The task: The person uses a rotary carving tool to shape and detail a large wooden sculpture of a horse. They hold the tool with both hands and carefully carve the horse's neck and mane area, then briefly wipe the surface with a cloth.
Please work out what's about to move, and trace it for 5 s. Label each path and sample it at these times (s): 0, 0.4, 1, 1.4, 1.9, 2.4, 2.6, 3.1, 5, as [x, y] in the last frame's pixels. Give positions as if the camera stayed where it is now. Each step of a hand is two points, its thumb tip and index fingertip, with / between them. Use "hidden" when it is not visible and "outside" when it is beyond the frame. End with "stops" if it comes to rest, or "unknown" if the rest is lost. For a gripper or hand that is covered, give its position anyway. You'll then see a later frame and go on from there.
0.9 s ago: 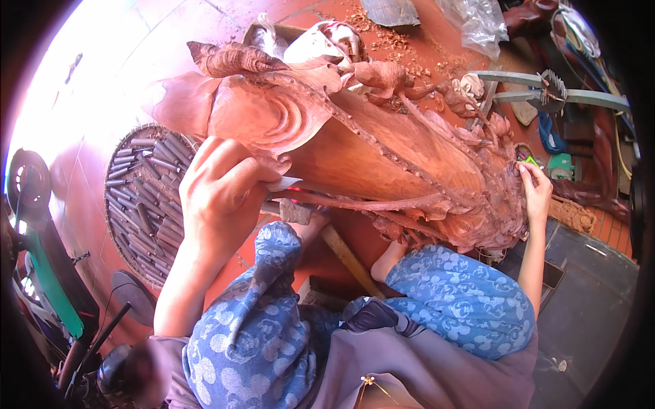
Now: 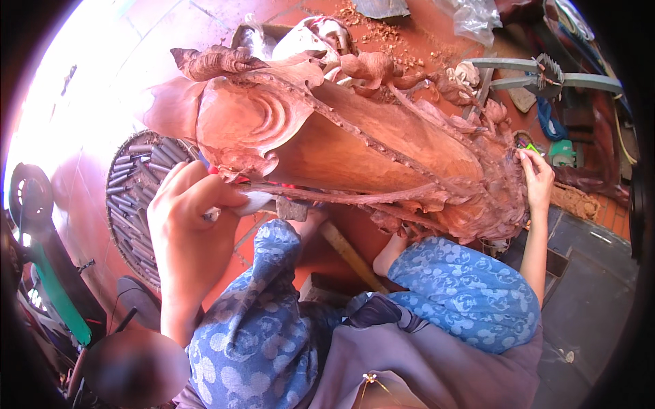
small white cloth piece: [253, 202] [286, 171] [257, 169] [307, 127] [272, 143] [239, 179] [261, 190] [287, 158] [211, 191]
left hand: [232, 200]/[228, 193] [260, 170]/[263, 166] [231, 170]/[237, 154] [289, 126]/[283, 118] [253, 147]/[249, 138] [214, 190]/[206, 179] [238, 191]/[233, 188] [261, 167]/[255, 166] [163, 364]/[195, 343]
right hand: [522, 153]/[520, 150] [521, 152]/[520, 149] [521, 152]/[519, 150] [520, 151]/[518, 149] [521, 151]/[518, 148] [523, 152]/[520, 150] [522, 151]/[520, 147] [523, 150]/[520, 147] [408, 277]/[416, 268]

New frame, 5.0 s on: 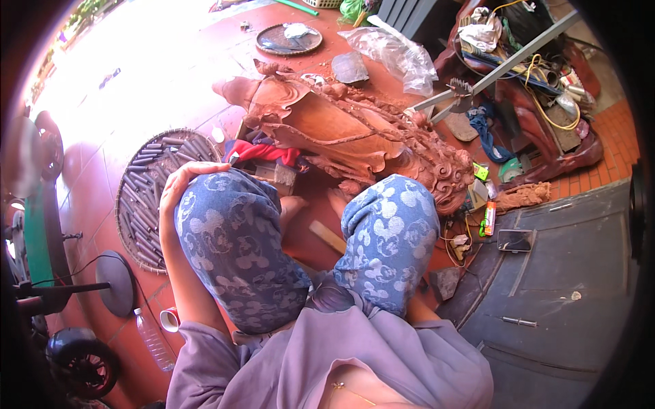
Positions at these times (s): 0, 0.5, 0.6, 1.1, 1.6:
long wooden mallet stick: [332, 238] [431, 280] [447, 270] [338, 145] [312, 133]
left hand: [180, 171]/[214, 169] [167, 183]/[200, 182] [171, 178]/[202, 180] [222, 161]/[223, 168] [240, 197]/[255, 187]
right hand: [380, 271]/[387, 265] [424, 293]/[429, 279] [437, 279]/[441, 266] [416, 176]/[401, 159] [408, 191]/[395, 178]

